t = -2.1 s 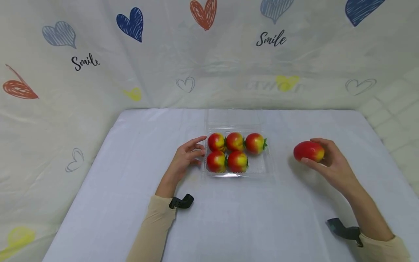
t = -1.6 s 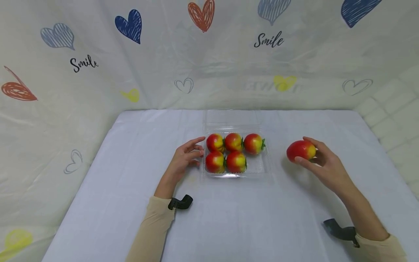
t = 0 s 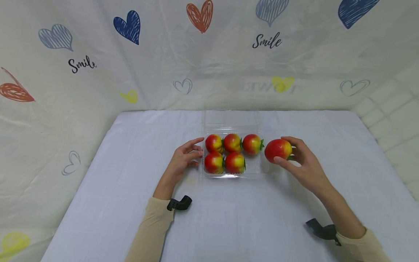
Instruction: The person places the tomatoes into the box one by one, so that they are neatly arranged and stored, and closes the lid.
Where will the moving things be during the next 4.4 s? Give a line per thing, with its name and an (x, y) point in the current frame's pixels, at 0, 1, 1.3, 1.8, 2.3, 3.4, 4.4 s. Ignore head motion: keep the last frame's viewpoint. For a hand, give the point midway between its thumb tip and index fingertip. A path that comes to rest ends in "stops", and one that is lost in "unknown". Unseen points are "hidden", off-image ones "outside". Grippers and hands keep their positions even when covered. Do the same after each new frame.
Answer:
red and yellow tomato: (278, 151) (264, 154) (261, 155) (256, 158) (254, 160) stops
right hand: (284, 150) (269, 153) (266, 154) (261, 157) stops

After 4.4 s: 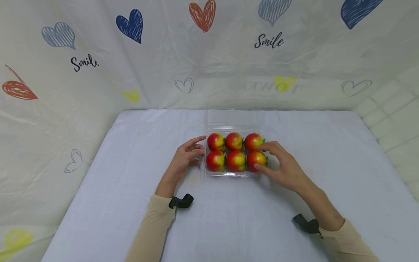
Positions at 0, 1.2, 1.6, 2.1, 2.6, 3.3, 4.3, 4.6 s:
left hand: (210, 144) (206, 133) (207, 132) (211, 132) (211, 131) (211, 129) (209, 122) (209, 124)
right hand: (262, 159) (275, 132) (275, 129) (274, 130) stops

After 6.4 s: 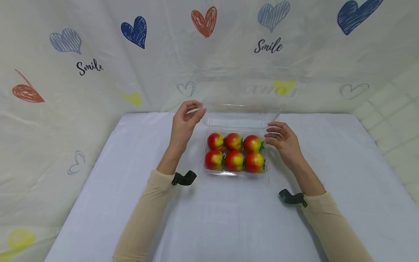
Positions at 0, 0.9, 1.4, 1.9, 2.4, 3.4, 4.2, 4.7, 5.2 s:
clear plastic box with hinged lid: (234, 151) (235, 148) (235, 147) (237, 146) (238, 143) stops
left hand: (208, 107) (209, 110) (209, 116) (209, 119) (209, 124) (211, 139) (212, 148) stops
right hand: (272, 131) (276, 123) (284, 118) (288, 120) (287, 126) (282, 141) (279, 147) stops

